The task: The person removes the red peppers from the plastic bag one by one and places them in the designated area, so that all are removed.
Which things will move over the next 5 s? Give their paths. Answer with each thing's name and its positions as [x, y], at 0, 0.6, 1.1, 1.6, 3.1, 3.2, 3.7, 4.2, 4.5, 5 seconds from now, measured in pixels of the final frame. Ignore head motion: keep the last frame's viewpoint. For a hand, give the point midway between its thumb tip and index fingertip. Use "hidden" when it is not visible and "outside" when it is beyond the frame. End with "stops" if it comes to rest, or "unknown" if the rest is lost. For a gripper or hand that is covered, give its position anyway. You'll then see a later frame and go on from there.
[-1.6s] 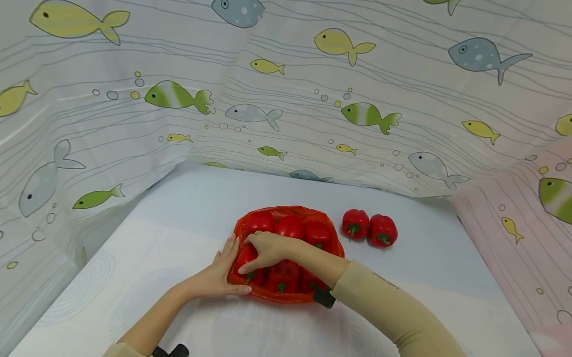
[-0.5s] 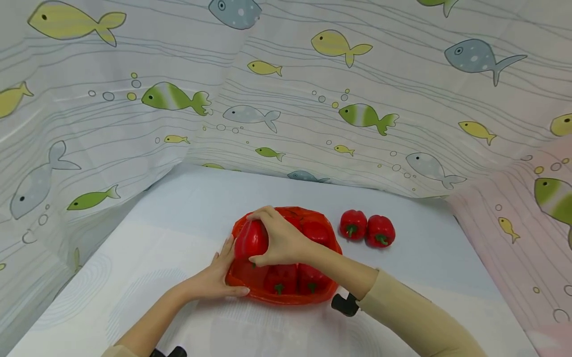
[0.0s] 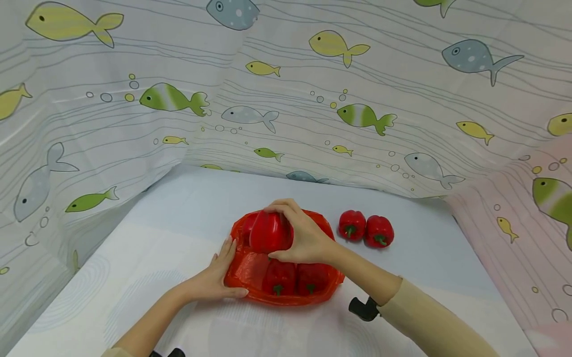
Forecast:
red bell pepper: [267, 232] [284, 229] [302, 224] [323, 223] [376, 219] [380, 220] [396, 220] [413, 225] [418, 226] [426, 229]
right hand: [262, 234] [278, 231] [297, 224] [318, 222] [373, 220] [375, 220] [393, 218] [408, 223] [414, 226] [420, 227]

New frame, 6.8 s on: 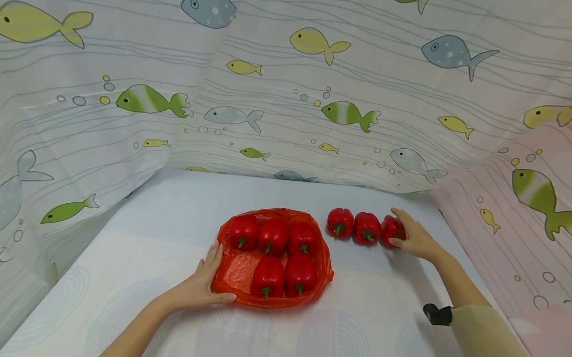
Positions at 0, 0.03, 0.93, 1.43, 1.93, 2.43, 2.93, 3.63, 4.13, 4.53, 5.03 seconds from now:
right hand: [387, 227] [387, 227] [377, 221] [358, 215] [337, 215] [318, 218] [306, 218] [279, 225] [261, 233] [253, 244] [251, 268]

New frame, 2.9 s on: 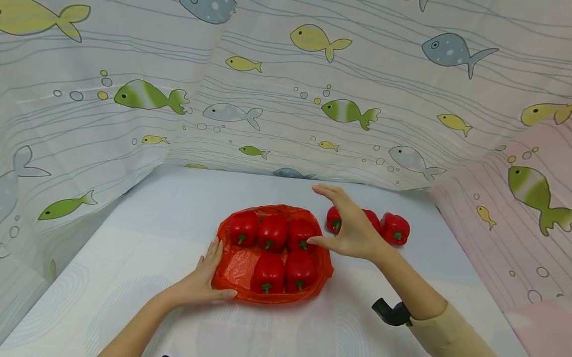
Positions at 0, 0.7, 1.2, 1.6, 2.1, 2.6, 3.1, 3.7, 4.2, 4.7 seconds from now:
red bell pepper: [268, 274] [268, 274] [268, 274] [268, 274] [268, 274] [267, 272] [266, 272] [265, 264] [273, 245] [284, 242]
right hand: [307, 215] [281, 222] [262, 230] [255, 241] [252, 265] [250, 270] [251, 274] [252, 264] [263, 248] [275, 242]

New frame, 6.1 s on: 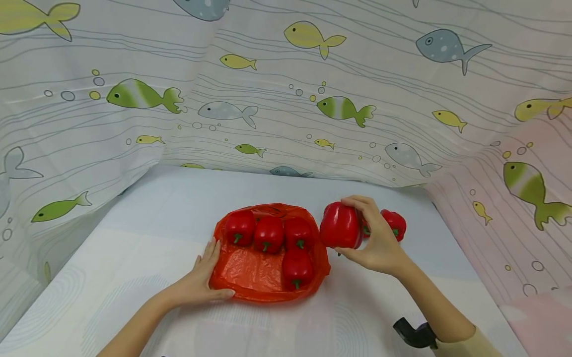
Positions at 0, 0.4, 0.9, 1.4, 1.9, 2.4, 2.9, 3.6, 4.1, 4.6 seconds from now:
red bell pepper: [341, 226] [356, 229] [357, 240] [346, 250] [341, 250] [341, 248] stops
right hand: [335, 228] [351, 229] [349, 240] [336, 250] [329, 248] [331, 245] [338, 239] [320, 235] [299, 242] [280, 250]

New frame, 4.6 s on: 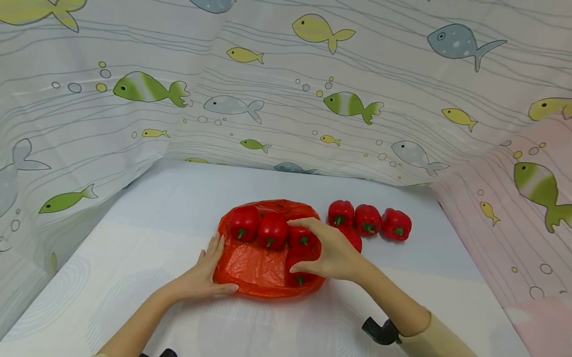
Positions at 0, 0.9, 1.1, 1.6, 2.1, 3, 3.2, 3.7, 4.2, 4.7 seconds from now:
red bell pepper: [302, 265] [300, 264] [299, 264] [298, 259] [301, 249] [325, 237] [331, 235] [343, 233] [352, 237] [361, 238]
right hand: [285, 247] [281, 264] [280, 268] [282, 260] [287, 251] [314, 236] [319, 234] [331, 233] [341, 236] [349, 238]

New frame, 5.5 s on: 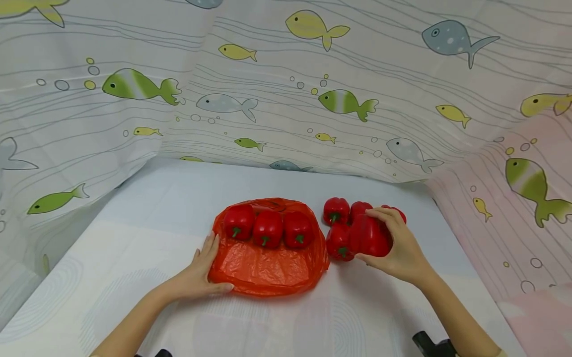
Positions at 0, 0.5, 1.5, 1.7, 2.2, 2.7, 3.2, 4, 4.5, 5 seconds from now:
red bell pepper: [370, 237] [379, 240] [373, 249] stops
right hand: [358, 236] [368, 239] [363, 248] [361, 248] [358, 248] [358, 249] [361, 239] [337, 231] [313, 233] [293, 230]

